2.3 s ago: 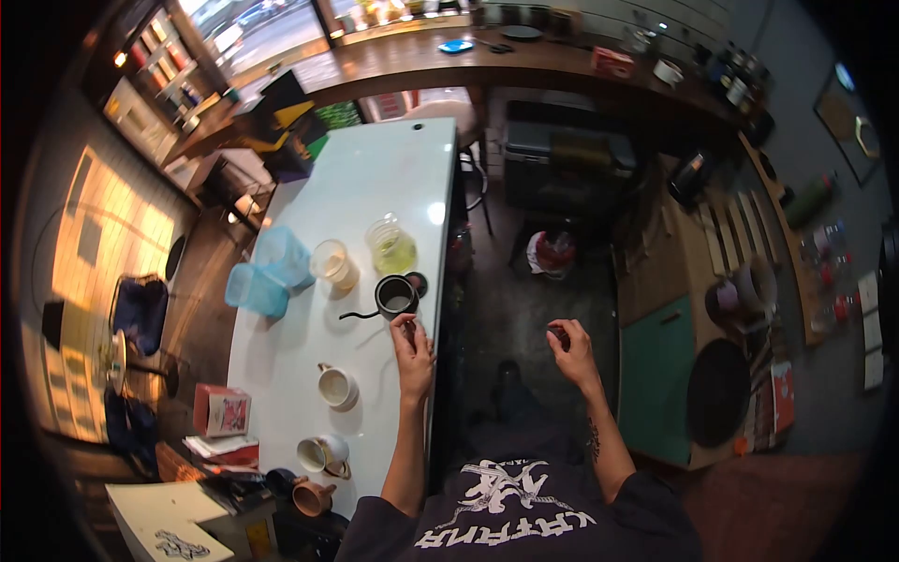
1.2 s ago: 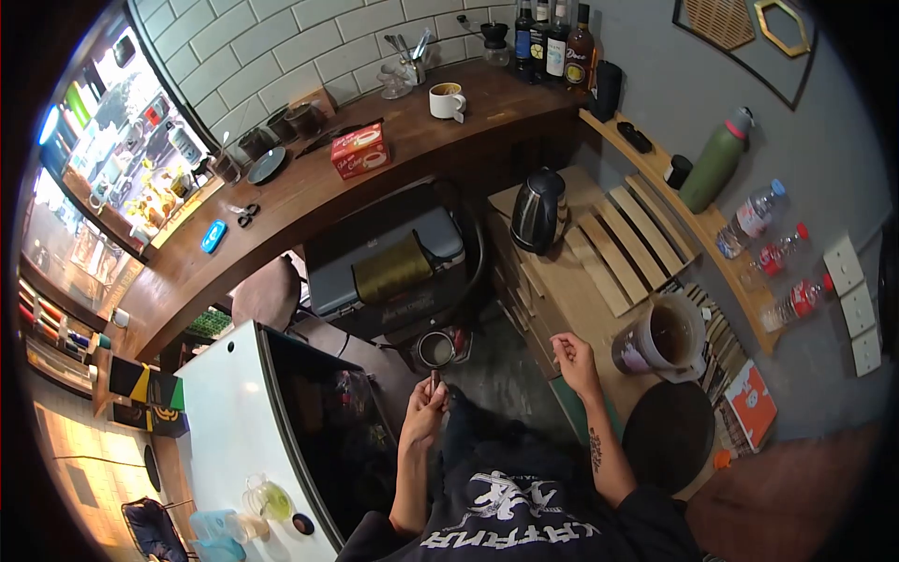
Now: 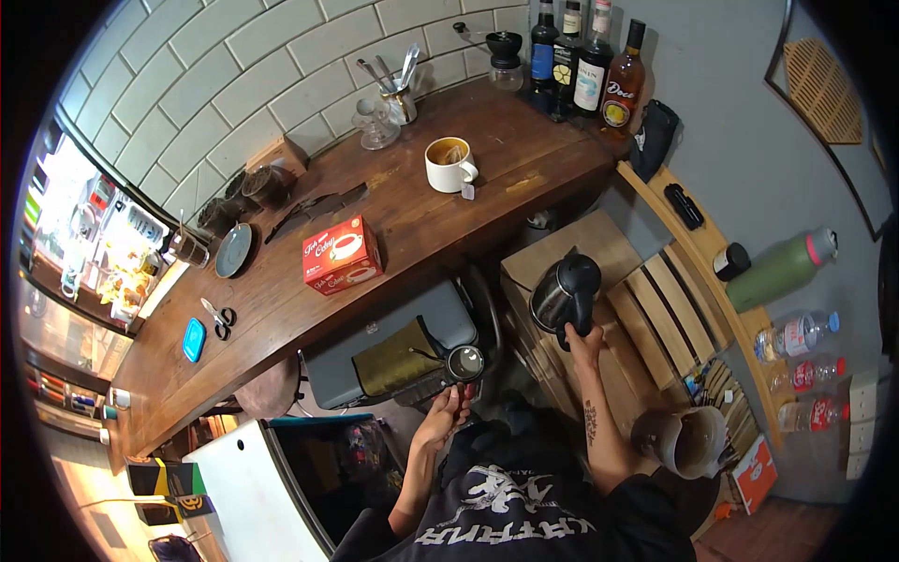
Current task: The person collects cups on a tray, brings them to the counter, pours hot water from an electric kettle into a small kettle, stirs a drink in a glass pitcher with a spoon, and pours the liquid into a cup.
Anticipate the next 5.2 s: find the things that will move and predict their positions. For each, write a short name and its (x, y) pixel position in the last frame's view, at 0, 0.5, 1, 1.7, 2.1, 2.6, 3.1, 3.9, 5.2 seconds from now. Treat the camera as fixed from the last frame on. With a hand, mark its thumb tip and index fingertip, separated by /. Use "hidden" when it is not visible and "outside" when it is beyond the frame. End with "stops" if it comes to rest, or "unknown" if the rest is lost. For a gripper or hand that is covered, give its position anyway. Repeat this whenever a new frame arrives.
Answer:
small black gooseneck kettle: (465, 364) (473, 363) (460, 370) (380, 419) (356, 457) (345, 482) (342, 477) (345, 467) (347, 468)
steel and black electric kettle: (565, 292) (566, 292) (565, 289) (467, 370) (414, 440) (397, 462) (391, 457) stops
left hand: (458, 387)/(466, 396) (470, 389)/(478, 391) (460, 395)/(464, 394) (366, 442)/(392, 443) (351, 480)/(372, 479) (344, 504)/(366, 499) (341, 496)/(362, 491) (344, 488)/(367, 483) (346, 487)/(369, 486)
right hand: (565, 324)/(567, 329) (576, 320)/(582, 322) (592, 323)/(596, 323) (518, 392)/(520, 394) (453, 452)/(455, 451) (417, 470)/(423, 465) (401, 464)/(404, 459) (388, 457)/(394, 451) (396, 457)/(402, 447)

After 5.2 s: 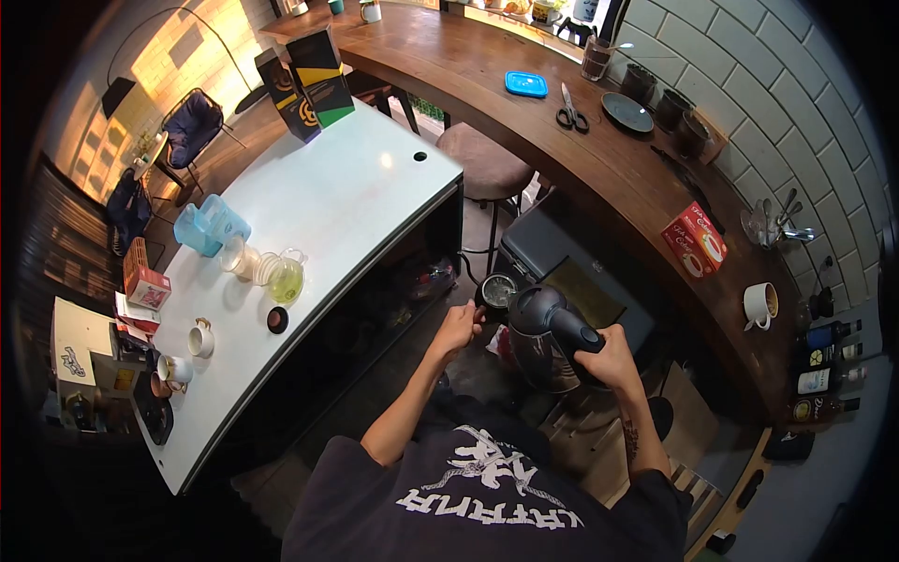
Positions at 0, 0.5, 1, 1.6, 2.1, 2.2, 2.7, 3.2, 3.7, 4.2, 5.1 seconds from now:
small black gooseneck kettle: (496, 294) (498, 295) (500, 295) (504, 297) (505, 297) (504, 297) (451, 281) (360, 238) (343, 223) (344, 218) (350, 220)
steel and black electric kettle: (545, 336) (548, 337) (553, 334) (568, 328) (608, 311) (615, 311) (609, 307) (587, 290) (578, 283) (583, 285) (658, 343)
left hand: (472, 298)/(482, 321) (474, 298)/(483, 321) (476, 300)/(486, 322) (479, 302)/(487, 324) (480, 301)/(489, 324) (479, 302)/(487, 325) (424, 287)/(435, 310) (336, 248)/(350, 266) (322, 231)/(335, 245) (324, 229)/(334, 241) (560, 273)/(556, 257)
right hand: (580, 355)/(589, 357) (584, 356)/(593, 357) (584, 363)/(593, 355) (608, 360)/(613, 364) (643, 359)/(649, 370) (646, 360)/(653, 369) (643, 358)/(653, 361) (625, 340)/(637, 343) (614, 335)/(633, 331) (620, 338)/(637, 338) (667, 401)/(685, 404)

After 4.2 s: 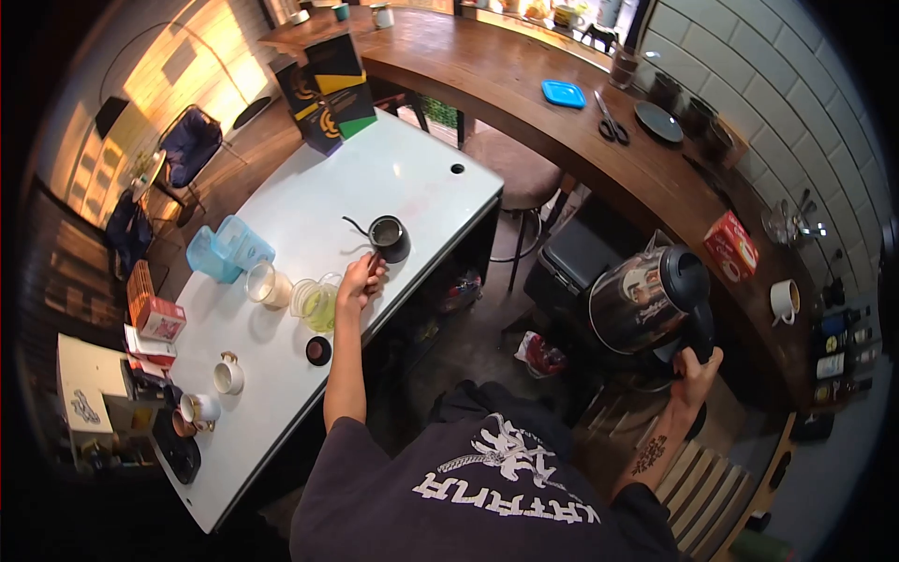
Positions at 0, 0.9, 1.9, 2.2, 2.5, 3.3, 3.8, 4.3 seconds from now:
steel and black electric kettle: (648, 299) (702, 350) (702, 343) (696, 332) (690, 328) (683, 338) (698, 344) (711, 374)
olive green cloth: hidden (628, 305) (680, 313) (651, 304) (651, 295) (671, 295) (666, 337) hidden
left hand: (368, 250)/(380, 263) (607, 283)/(601, 267) (672, 330)/(677, 310) (645, 312)/(652, 301) (633, 272)/(660, 296) (668, 271)/(673, 292) (663, 348)/(666, 336) (699, 332)/(704, 349)
right hand: (684, 346)/(698, 345) (720, 398)/(734, 398) (726, 398)/(739, 398) (726, 387)/(735, 389) (724, 385)/(729, 396) (719, 396)/(730, 392) (723, 403)/(734, 399) (726, 431)/(736, 428)

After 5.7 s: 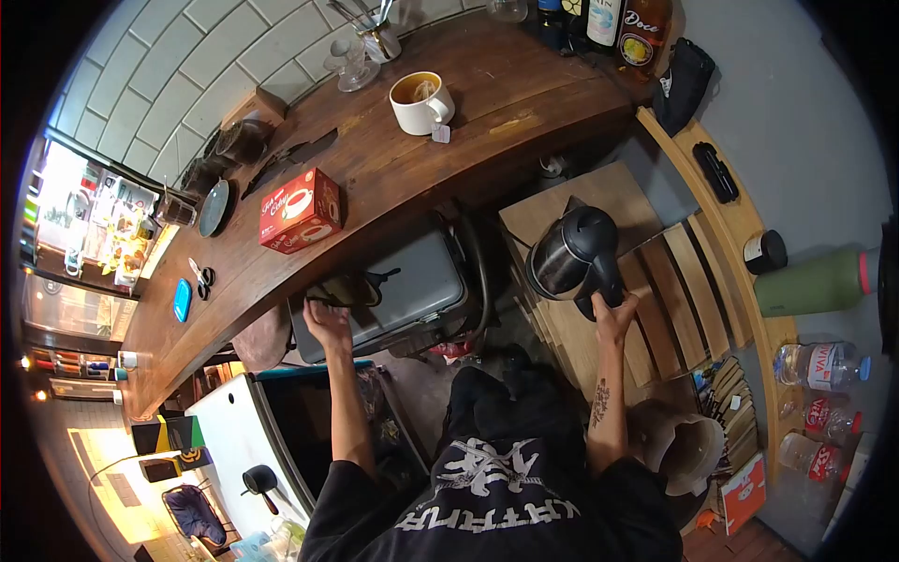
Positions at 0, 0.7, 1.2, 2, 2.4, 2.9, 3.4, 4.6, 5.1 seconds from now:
steel and black electric kettle: (573, 254) (568, 255) (560, 262) (559, 281) stops
olive green cloth: (346, 291) (358, 294) (354, 296) (367, 304) (367, 304) hidden hidden hidden hidden
round black lid with wooden knob: (321, 553) (321, 553) (321, 553) (321, 553) (321, 553) (321, 553) (321, 555) (272, 515) (241, 482)
left hand: (305, 302)/(317, 285) (340, 306)/(336, 301) (338, 304)/(337, 300) (354, 457)/(354, 446) (337, 551)/(341, 547) outside outside outside/(267, 561) (263, 551)/(254, 546)
right hand: (599, 292)/(604, 297) (589, 293)/(603, 293) (602, 289)/(626, 281) (381, 458)/(388, 448) (351, 523)/(354, 515) (310, 522)/(313, 520) (324, 560)/(306, 553) (271, 526)/(267, 516) (242, 491)/(234, 481)

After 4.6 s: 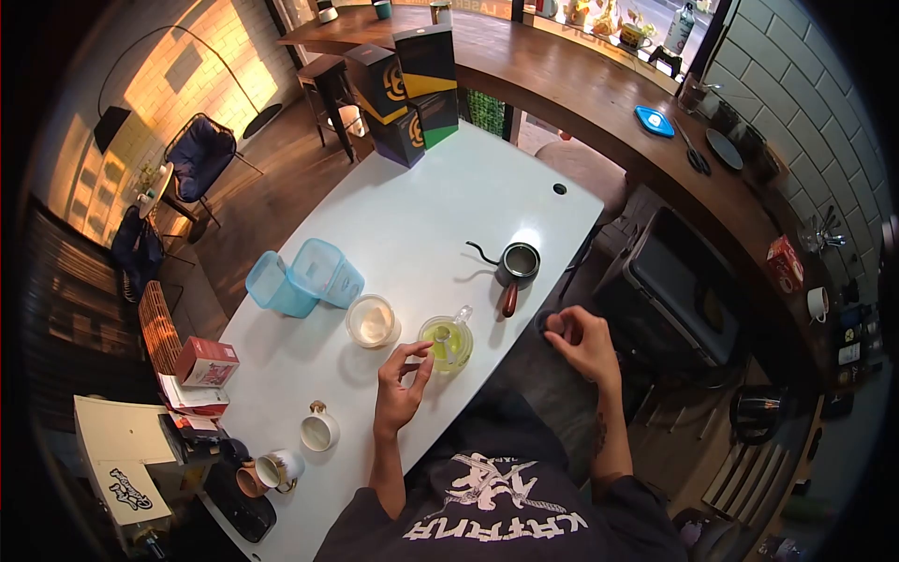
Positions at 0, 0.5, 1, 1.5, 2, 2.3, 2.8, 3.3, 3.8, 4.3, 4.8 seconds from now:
small black gooseneck kettle: (518, 263) (518, 263) (518, 263) (518, 263) (516, 266) (513, 263) (514, 262) (508, 253) stops
round black lid with wooden knob: (551, 323) (533, 251) (522, 258) (522, 258) (521, 258) (517, 255) (517, 254) (510, 244) (507, 239) stops
left hand: (432, 361)/(432, 343) (459, 332)/(455, 314) (458, 334)/(448, 312) (459, 333)/(447, 312) (472, 342)/(437, 307) (468, 340)/(433, 307) (466, 338)/(432, 309) (464, 333)/(425, 303) (462, 342)/(407, 317) (462, 345)/(418, 319) (466, 352)/(429, 326)
right hand: (549, 334)/(561, 322) (535, 260)/(540, 243) (526, 265)/(530, 252) (528, 265)/(531, 244) (498, 300)/(527, 248) (512, 293)/(531, 244) (527, 287)/(532, 241) (521, 276)/(522, 232) (515, 270)/(516, 227) (496, 299)/(504, 295) (465, 357)/(482, 357)

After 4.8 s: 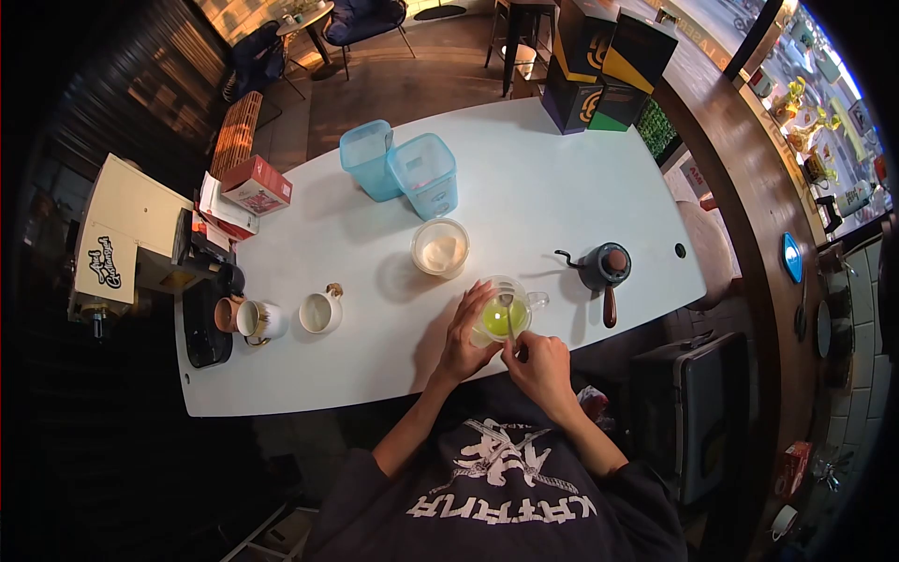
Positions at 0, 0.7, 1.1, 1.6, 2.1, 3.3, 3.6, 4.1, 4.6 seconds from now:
glass pitcher of green drink: (501, 311) (495, 312) (497, 313) (467, 333) (394, 349) (376, 338) (380, 332) stops
metal spoon: (507, 312) (503, 322) (504, 320) (479, 334) (425, 345) (401, 345) (401, 341) (404, 338) (398, 329)
white mug with gold trim and gray interior: (261, 320) (261, 320) (261, 320) (261, 320) (261, 320) (267, 319) (282, 318) (288, 319) (299, 318)
left hand: (509, 338)/(494, 291) (507, 338)/(487, 295) (509, 338)/(490, 297) (484, 359)/(458, 319) (416, 371)/(383, 330) (267, 323)/(238, 294) (280, 325)/(253, 290) (289, 325)/(260, 289) (301, 324)/(273, 286)
right hand: (506, 343)/(520, 354) (523, 330)/(533, 335) (522, 322)/(529, 324) (491, 327)/(493, 319) (420, 336)/(433, 332) (391, 329)/(406, 345) (401, 324)/(410, 345) (403, 322)/(413, 339) (401, 321)/(407, 335)

